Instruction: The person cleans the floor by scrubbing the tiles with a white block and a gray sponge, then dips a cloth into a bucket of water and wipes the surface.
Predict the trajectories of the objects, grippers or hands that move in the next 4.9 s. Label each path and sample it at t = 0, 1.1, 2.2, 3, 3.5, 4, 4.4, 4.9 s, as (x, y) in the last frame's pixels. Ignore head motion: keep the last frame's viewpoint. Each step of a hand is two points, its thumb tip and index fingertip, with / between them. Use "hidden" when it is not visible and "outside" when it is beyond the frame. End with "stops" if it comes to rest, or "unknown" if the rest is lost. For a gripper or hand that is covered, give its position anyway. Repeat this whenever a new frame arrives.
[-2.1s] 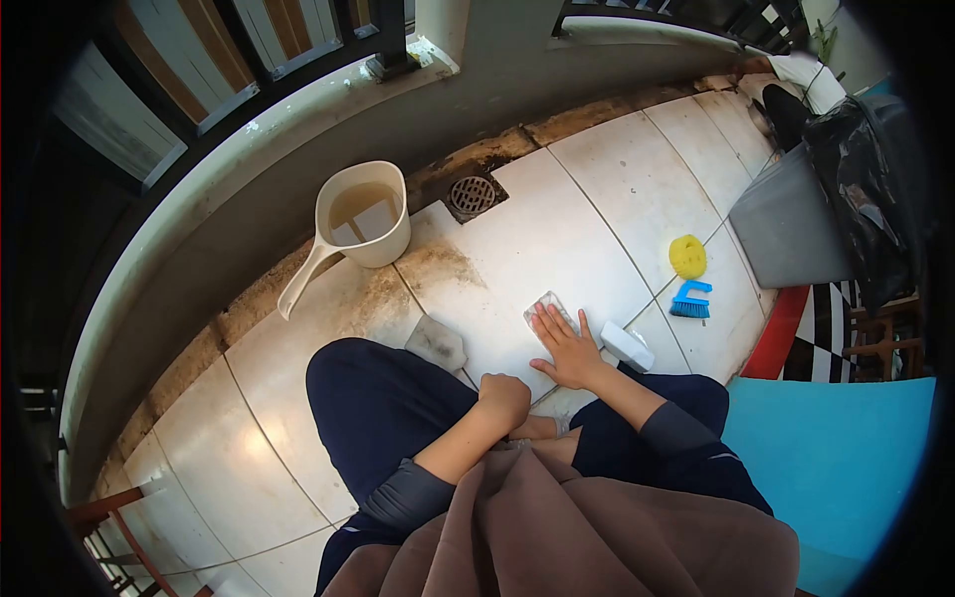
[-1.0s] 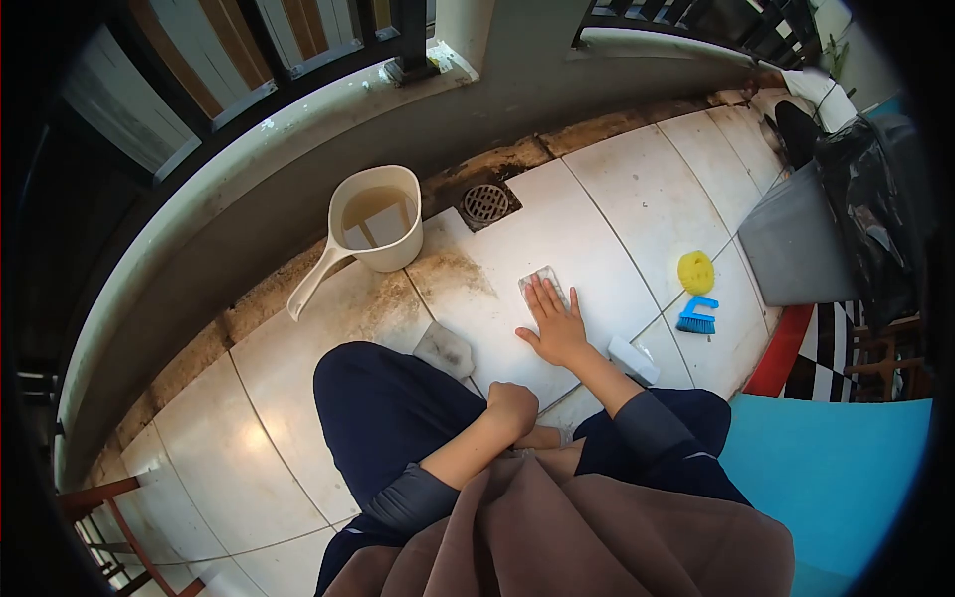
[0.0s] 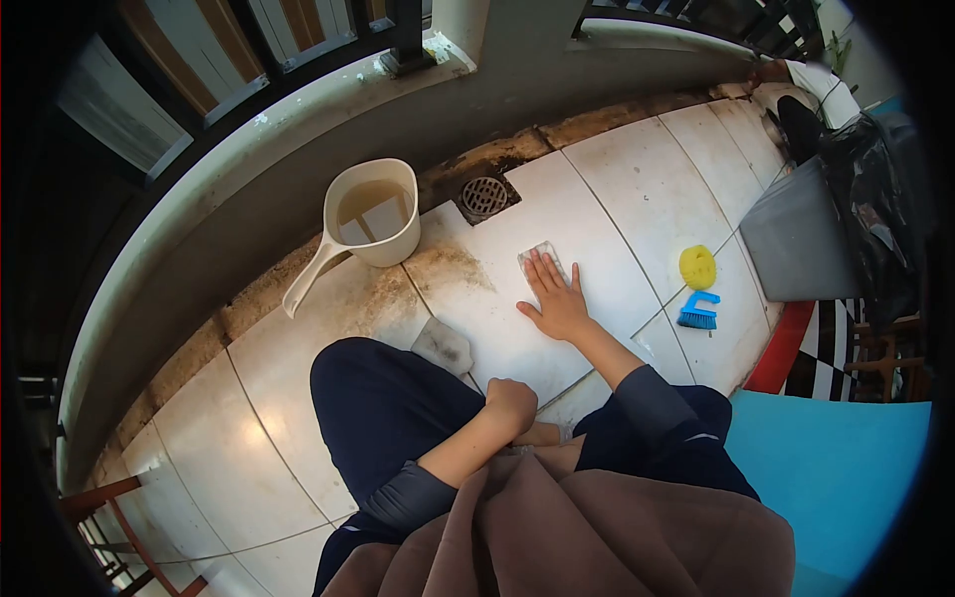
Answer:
thin white cleaning sponge pad: (539, 261) (491, 241) (448, 206) (393, 167) (369, 210) (365, 193) (363, 222) (367, 191)
right hand: (520, 304)/(531, 262) (472, 286)/(479, 244) (448, 230)/(443, 203) (392, 163)/(396, 137) (367, 216)/(368, 206) (366, 202)/(367, 185) (371, 220)/(359, 216) (354, 175)/(358, 184)

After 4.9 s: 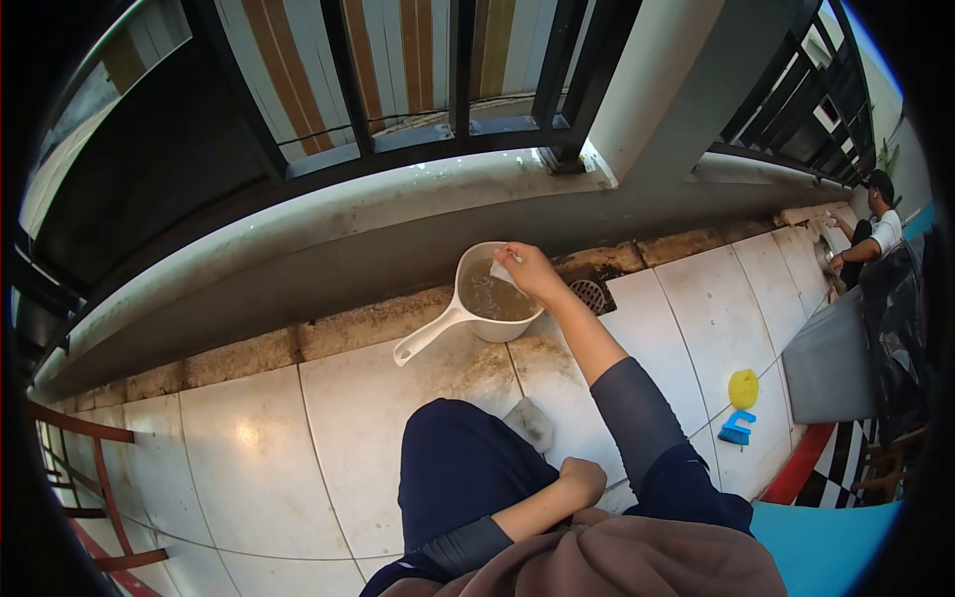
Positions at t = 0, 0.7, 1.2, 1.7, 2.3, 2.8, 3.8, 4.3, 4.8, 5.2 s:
thin white cleaning sponge pad: (503, 270) (488, 295) (494, 250) (480, 255) (496, 284) (493, 267) (662, 405) (703, 436) (704, 487) (708, 530)
left hand: (594, 494)/(583, 490) (584, 491)/(587, 489) (588, 493)/(584, 492) (587, 494)/(584, 493) (597, 499)/(585, 497) (590, 507)/(588, 506) (618, 524)/(614, 522) (639, 550)/(632, 542) (600, 551)/(599, 540) (592, 549)/(559, 530)
right hand: (497, 252)/(494, 260) (492, 308)/(491, 293) (484, 245)/(493, 252) (476, 257)/(486, 264) (496, 282)/(484, 267) (473, 268)/(493, 268) (654, 415)/(651, 393) (693, 443)/(703, 433) (687, 489)/(698, 482) (684, 538)/(706, 515)

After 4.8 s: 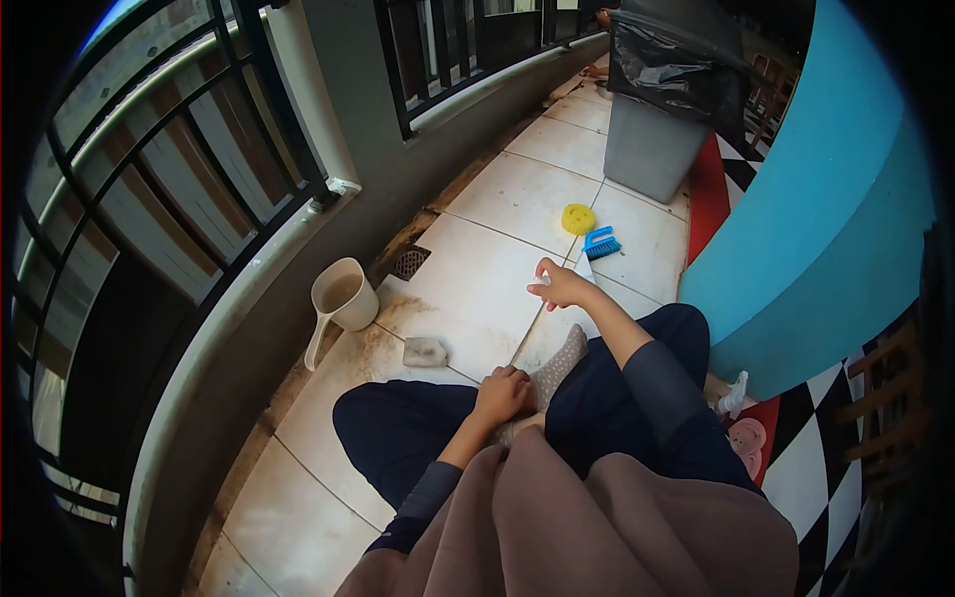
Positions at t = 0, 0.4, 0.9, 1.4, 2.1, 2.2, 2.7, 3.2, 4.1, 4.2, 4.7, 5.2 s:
thin white cleaning sponge pad: (545, 281) (551, 292) (544, 321) (551, 248) (553, 239) (554, 235) (540, 267) (507, 311) (530, 260) (514, 276) (508, 271) (488, 271)
left hand: (528, 386)/(524, 382) (531, 394)/(504, 404) (525, 393)/(523, 400) (523, 355)/(534, 361) (538, 359)/(545, 365) (540, 358)/(546, 364) (543, 357)/(549, 363) (544, 367)/(548, 381) (544, 361)/(550, 373) (545, 363)/(550, 375) (541, 366)/(546, 378) (531, 350)/(541, 360)
right hand: (527, 291)/(541, 284) (525, 308)/(544, 287) (531, 317)/(532, 314) (553, 250)/(548, 241) (560, 246)/(548, 230) (559, 241)/(549, 221) (527, 300)/(535, 263) (505, 353)/(500, 312) (521, 287)/(522, 260) (510, 309)/(507, 278) (505, 298)/(501, 272) (488, 307)/(482, 274)

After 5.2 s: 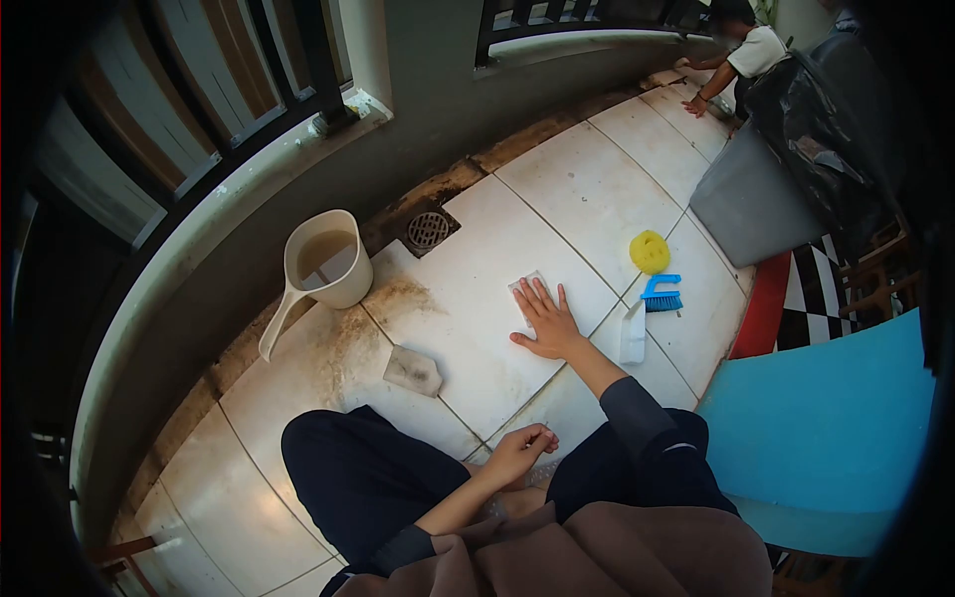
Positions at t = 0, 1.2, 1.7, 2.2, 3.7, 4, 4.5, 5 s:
thin white cleaning sponge pad: (528, 290) (458, 286) (531, 216) (438, 265) (497, 191) (469, 185) (490, 233) (535, 334)
left hand: (549, 434)/(555, 444) (542, 432)/(549, 442) (541, 428)/(551, 438) (539, 432)/(550, 441) (532, 423)/(548, 432) (535, 421)/(555, 437) (517, 417)/(538, 429) (528, 423)/(546, 437)
right hand: (512, 337)/(519, 290) (449, 333)/(447, 290) (510, 242)/(524, 212) (429, 313)/(431, 266) (478, 213)/(491, 186) (451, 212)/(460, 184) (470, 257)/(479, 228) (523, 372)/(526, 334)

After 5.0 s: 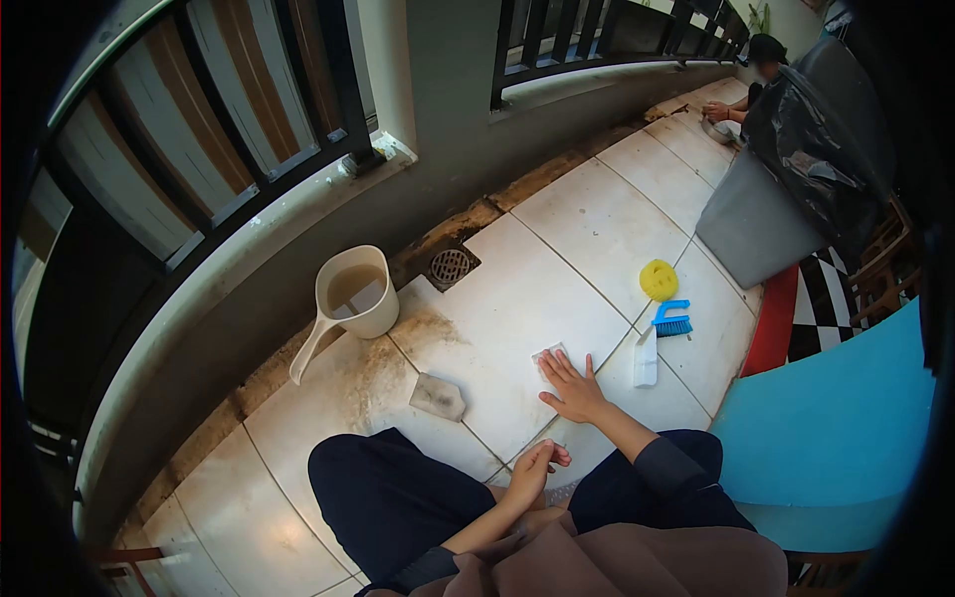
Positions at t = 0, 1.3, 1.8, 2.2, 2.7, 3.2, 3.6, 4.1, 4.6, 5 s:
thin white cleaning sponge pad: (552, 361) (481, 287) (500, 312) (550, 377) (470, 310) (525, 362) (548, 384) (444, 296) (464, 321) (443, 301)
right hand: (542, 397)/(544, 361) (469, 318)/(474, 286) (490, 348)/(493, 312) (563, 384)/(563, 377) (467, 306)/(471, 303) (524, 364)/(527, 359) (547, 397)/(548, 392) (442, 304)/(446, 299) (459, 318)/(470, 311) (437, 294)/(448, 288)

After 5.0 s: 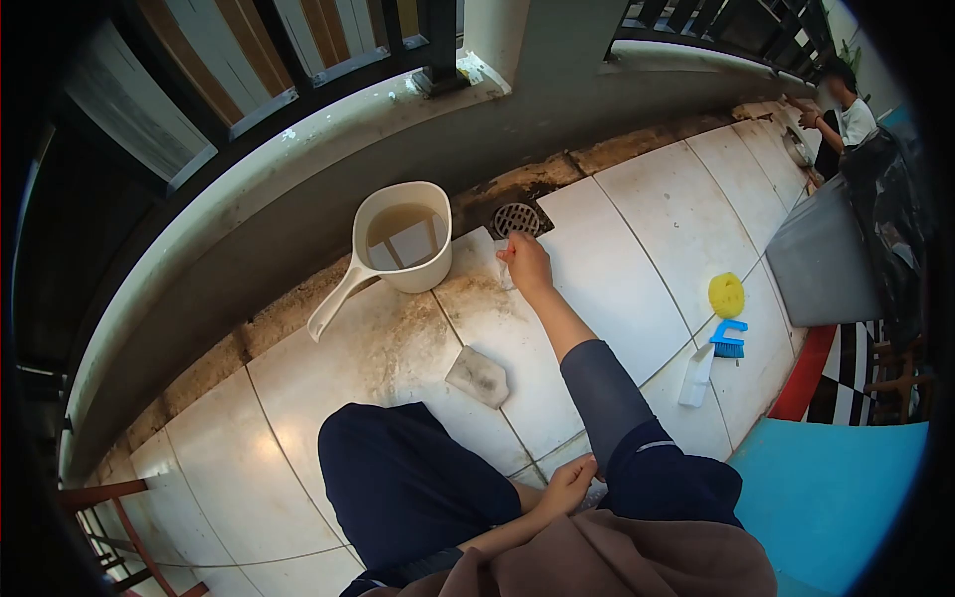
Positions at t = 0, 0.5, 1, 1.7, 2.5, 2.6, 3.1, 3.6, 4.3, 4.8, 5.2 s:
thin white cleaning sponge pad: (504, 264) (515, 279) (479, 242) (565, 356) (487, 252) (477, 239) (489, 255) (512, 285) (545, 314) (530, 261) hidden
left hand: (592, 460)/(598, 476) (586, 452)/(600, 466) (584, 458)/(596, 476) (588, 453)/(598, 470) (586, 450)/(598, 467) (586, 452)/(597, 469) (583, 451)/(596, 467) (575, 444)/(588, 458) (578, 451)/(592, 467) (576, 446)/(590, 460) (569, 448)/(584, 463)
right hand: (499, 254)/(513, 251) (510, 275)/(524, 271) (474, 235)/(488, 232) (566, 356)/(568, 350) unknown

